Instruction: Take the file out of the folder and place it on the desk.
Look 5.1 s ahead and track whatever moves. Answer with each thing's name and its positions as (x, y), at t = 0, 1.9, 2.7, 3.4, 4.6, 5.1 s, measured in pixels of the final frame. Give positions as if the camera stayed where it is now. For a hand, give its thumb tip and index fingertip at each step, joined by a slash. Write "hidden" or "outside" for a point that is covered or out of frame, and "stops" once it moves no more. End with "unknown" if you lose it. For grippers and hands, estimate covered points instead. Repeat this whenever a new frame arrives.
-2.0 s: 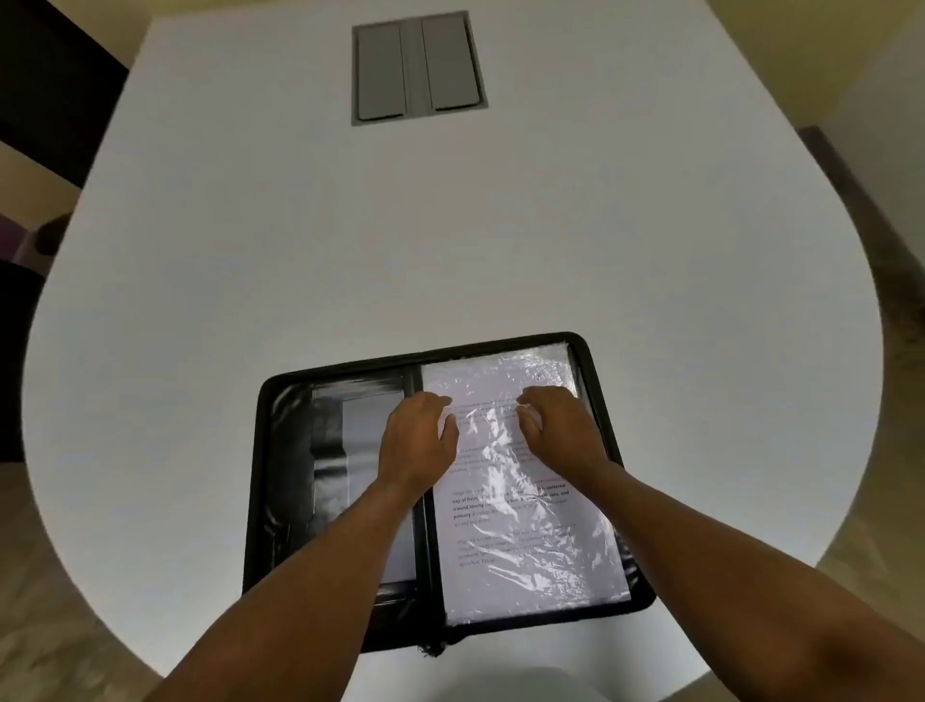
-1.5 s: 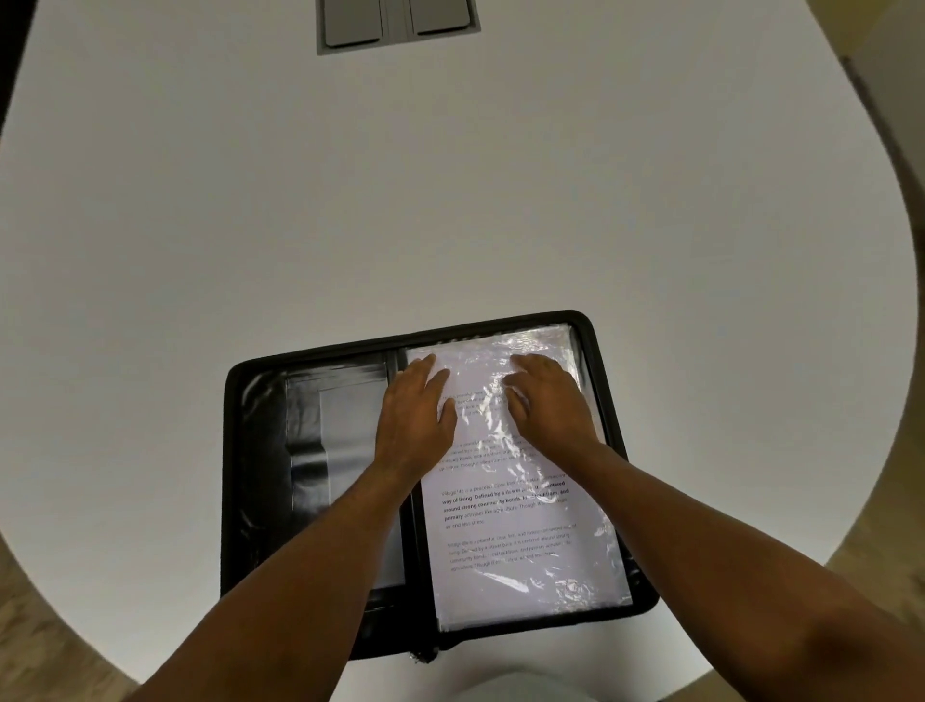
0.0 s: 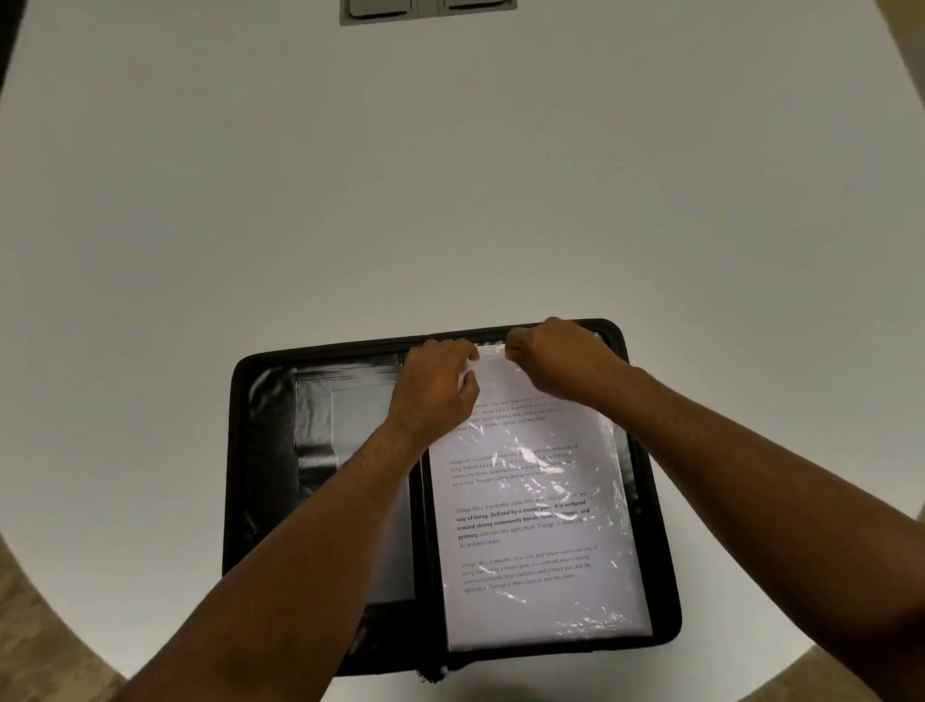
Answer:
printed paper sheet: (538, 495) hidden (750, 363) (754, 375) stops
clear plastic sleeve: (538, 492) (544, 496) (551, 494) (562, 501) (341, 534) (340, 515)
left hand: (473, 372)/(474, 354) (501, 370)/(496, 353) (544, 362)/(543, 352) (506, 368)/(525, 362) (379, 426)/(363, 380) (493, 435)/(488, 393)

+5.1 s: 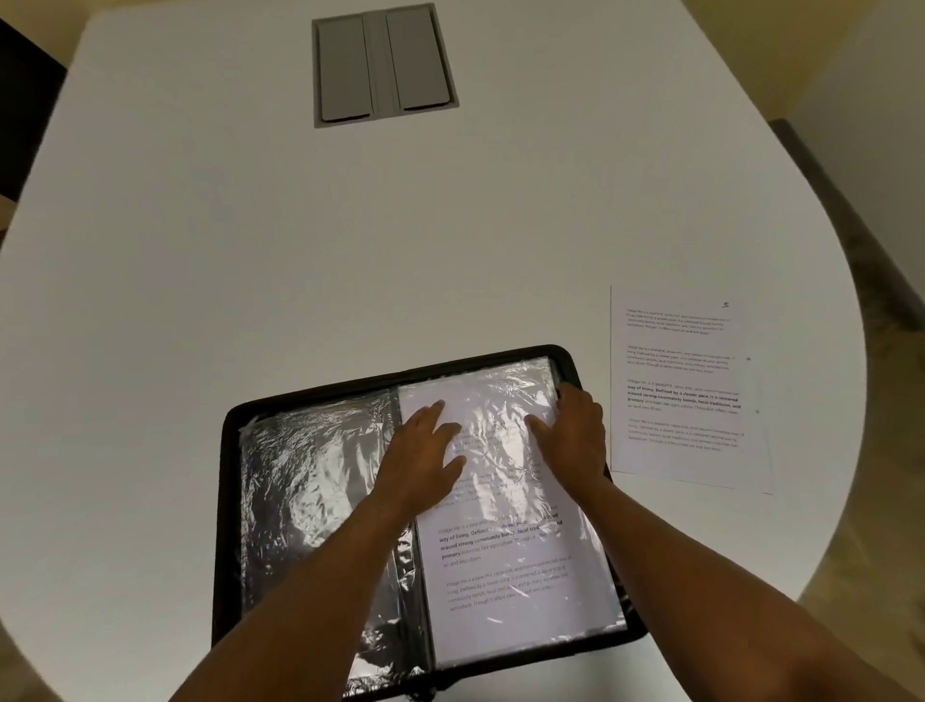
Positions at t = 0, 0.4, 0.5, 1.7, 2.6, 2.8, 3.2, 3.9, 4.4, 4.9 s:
printed paper sheet: (509, 512) (509, 512) (509, 512) (509, 512) (512, 517) (512, 506) (478, 404) (620, 242) (697, 365) (672, 396)
left hand: (463, 453)/(457, 417) (468, 451)/(461, 417) (470, 446)/(461, 419) (432, 405)/(434, 409) (426, 410)/(446, 406) (431, 410)/(446, 406) (450, 404)/(460, 396) (494, 413)/(493, 394) (524, 403)/(528, 393) (557, 391)/(547, 394)
right hand: (527, 418)/(556, 393) (541, 395)/(544, 400) (533, 395)/(538, 405) (540, 390)/(543, 392) (493, 412)/(483, 373) (486, 393)/(479, 369) (465, 281)/(464, 271) (711, 146)/(702, 153) (750, 269)/(745, 274) (708, 294)/(717, 283)

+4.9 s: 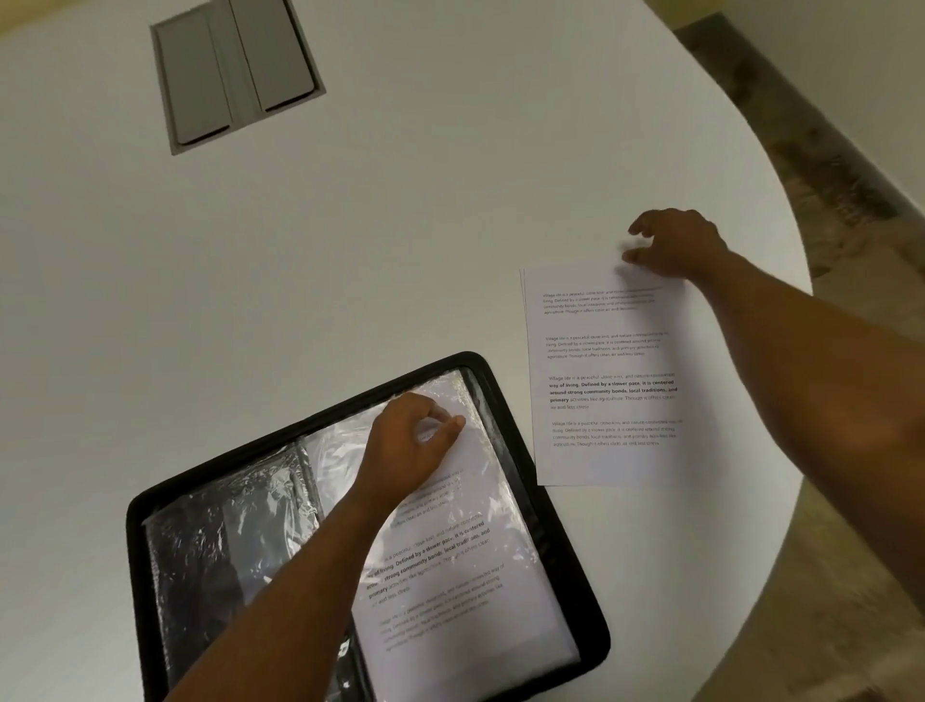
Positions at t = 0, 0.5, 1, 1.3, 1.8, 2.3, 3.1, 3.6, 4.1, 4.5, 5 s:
printed paper sheet: (445, 547) (445, 547) (445, 547) (445, 547) (445, 547) (445, 547) (445, 547) (462, 538) (460, 541) (429, 489) (307, 310)
clear plastic sleeve: (445, 547) (424, 572) (261, 655) (222, 678) (249, 640) (239, 608) stops
clear plastic sleeve: hidden hidden (429, 564) (429, 564) (429, 564) (429, 564) (436, 557) (445, 554) (445, 552) (434, 556) (430, 565)
left hand: (460, 416)/(450, 421) (376, 426)/(373, 424) (217, 506)/(212, 481) (166, 606)/(161, 596) (217, 548)/(184, 520) (350, 469)/(337, 425) (335, 460)/(339, 451) (341, 472)/(348, 470) (344, 467)/(350, 462) (334, 457)/(337, 461) (344, 454)/(342, 453)
right hand: (624, 257)/(633, 240) (444, 540)/(462, 504) (269, 657)/(302, 647) outside (385, 538)/(390, 486) (422, 438)/(428, 387) (371, 460)/(387, 445) (410, 422)/(393, 408) (398, 408)/(392, 399) (359, 356)/(361, 346) (309, 180)/(306, 176)

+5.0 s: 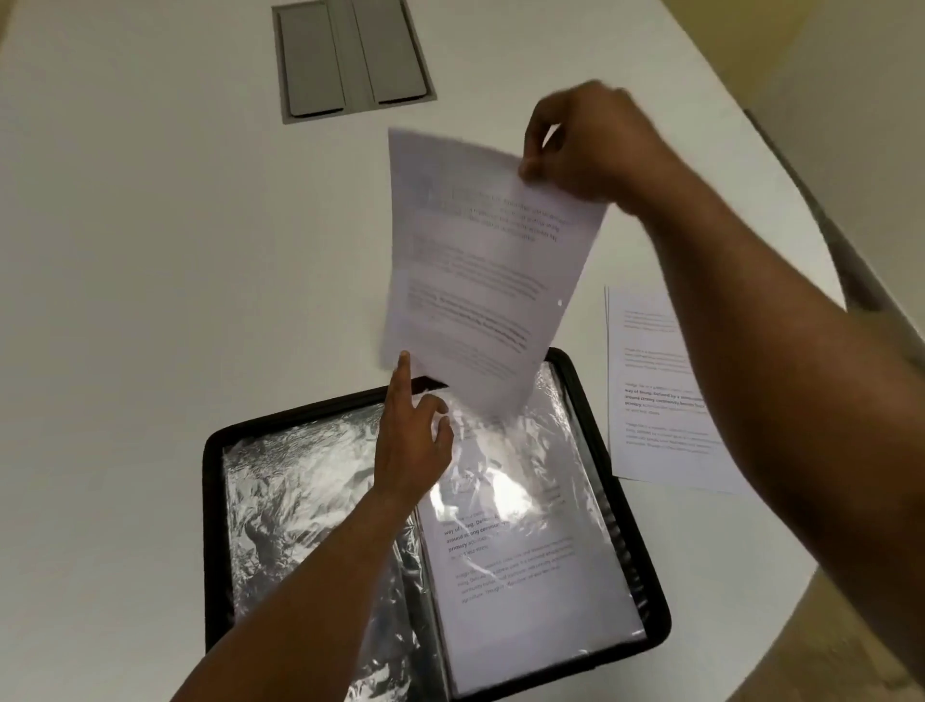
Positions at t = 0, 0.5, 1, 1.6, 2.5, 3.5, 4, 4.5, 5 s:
printed paper sheet: (484, 272) (645, 203) (686, 366) (680, 381) stops
clear plastic sleeve: (523, 528) (526, 521) (563, 505) (575, 498) (353, 600) (318, 590) (326, 550) stops
left hand: (446, 417)/(446, 416) (501, 423)/(499, 413) (544, 406)/(554, 401) (555, 386)/(537, 370) (284, 444)/(264, 398) (406, 488)/(380, 454) (445, 436)/(432, 399) (448, 432)/(454, 421) (455, 437)/(462, 431)
right hand: (527, 162)/(528, 158) (753, 114)/(748, 116) (734, 267)/(732, 267) (698, 278)/(696, 298) (425, 631)/(409, 559) (521, 484)/(526, 444) (534, 429)/(519, 397) (488, 440)/(500, 435) (465, 405)/(448, 375)

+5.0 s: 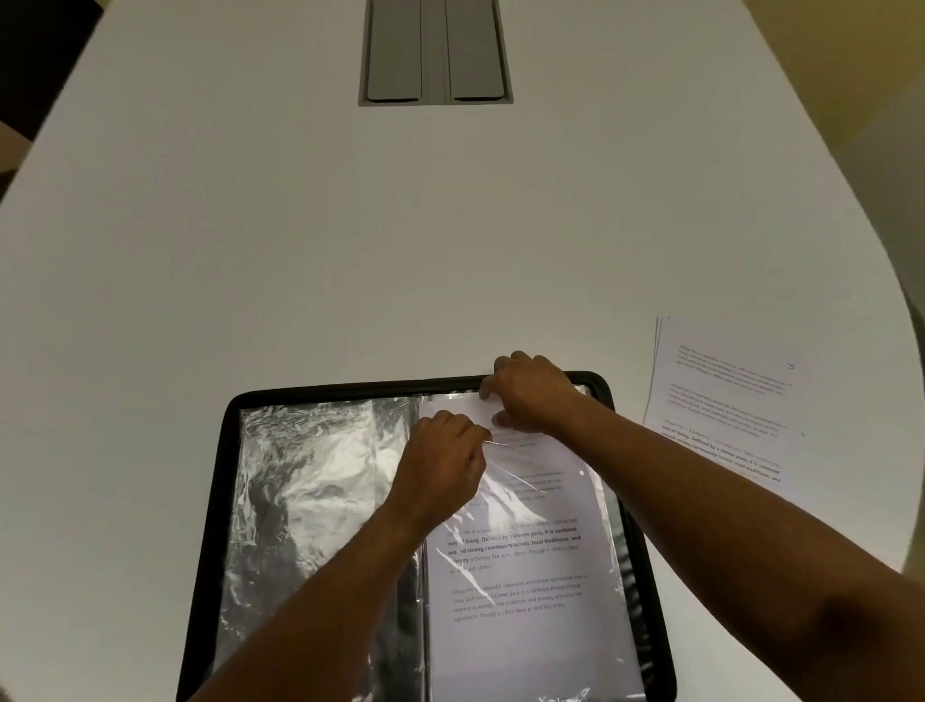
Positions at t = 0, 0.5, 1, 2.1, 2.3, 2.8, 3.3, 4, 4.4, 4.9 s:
printed paper sheet: (525, 547) (525, 547) (517, 553) (517, 289) (594, 194) (709, 361) (695, 441) (718, 442) stops
clear plastic sleeve: (528, 547) (528, 545) (525, 549) (532, 549) (532, 551) (540, 556) (566, 539) (516, 592) (334, 634) (306, 609)
left hand: (477, 447)/(485, 442) (479, 459)/(486, 447) (484, 454)/(490, 445) (513, 435)/(517, 414) (519, 437)/(525, 424) (548, 427)/(562, 401) (580, 420)/(587, 413) (470, 386)/(468, 384) (264, 405)/(218, 381) (395, 519)/(405, 501)
right hand: (492, 415)/(479, 382) (495, 434)/(492, 384) (532, 436)/(527, 397) (574, 186)/(579, 183) (702, 107)/(694, 108) (844, 282)/(822, 290) (778, 349)/(776, 350) (517, 595)/(522, 594) (322, 610)/(326, 621) (289, 673)/(302, 680)

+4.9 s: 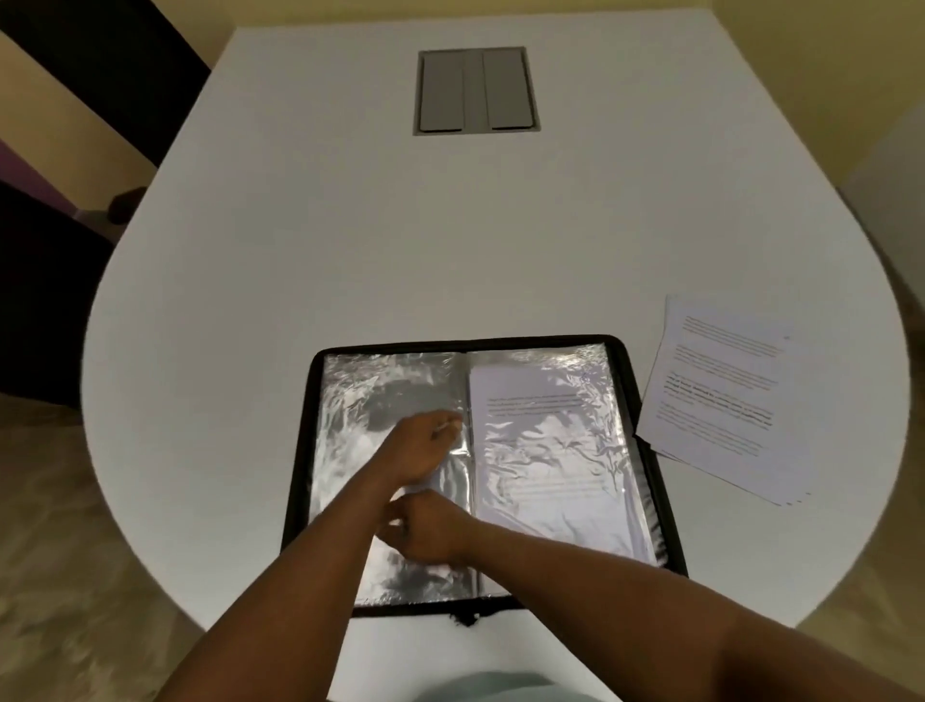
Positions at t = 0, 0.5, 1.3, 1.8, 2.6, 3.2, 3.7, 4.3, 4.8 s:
printed paper sheet: (554, 475) (554, 475) (554, 475) (559, 485) (557, 236) (717, 265) (730, 381) (742, 385) (742, 385)
clear plastic sleeve: (393, 475) (407, 434) (407, 434) (407, 434) (407, 434) (407, 434) (407, 434) (407, 434) hidden
clear plastic sleeve: (556, 466) (556, 466) (562, 456) (561, 462) (560, 460) (568, 455) (579, 452) (578, 454) (418, 467)
left hand: (455, 425)/(461, 418) (500, 395)/(494, 360) (502, 380)/(508, 379) (503, 384)/(510, 380) (539, 374)/(543, 364) (553, 374)/(553, 369) (574, 371)/(579, 363) (563, 350)/(573, 350) (396, 331)/(391, 328)
right hand: (378, 527)/(384, 544) (567, 385)/(583, 348) (533, 371)/(553, 384) (556, 380)/(546, 367) (600, 142)/(596, 144) (834, 207)/(828, 213) (799, 310)/(799, 309) (618, 406)/(613, 421) (455, 503)/(447, 467)

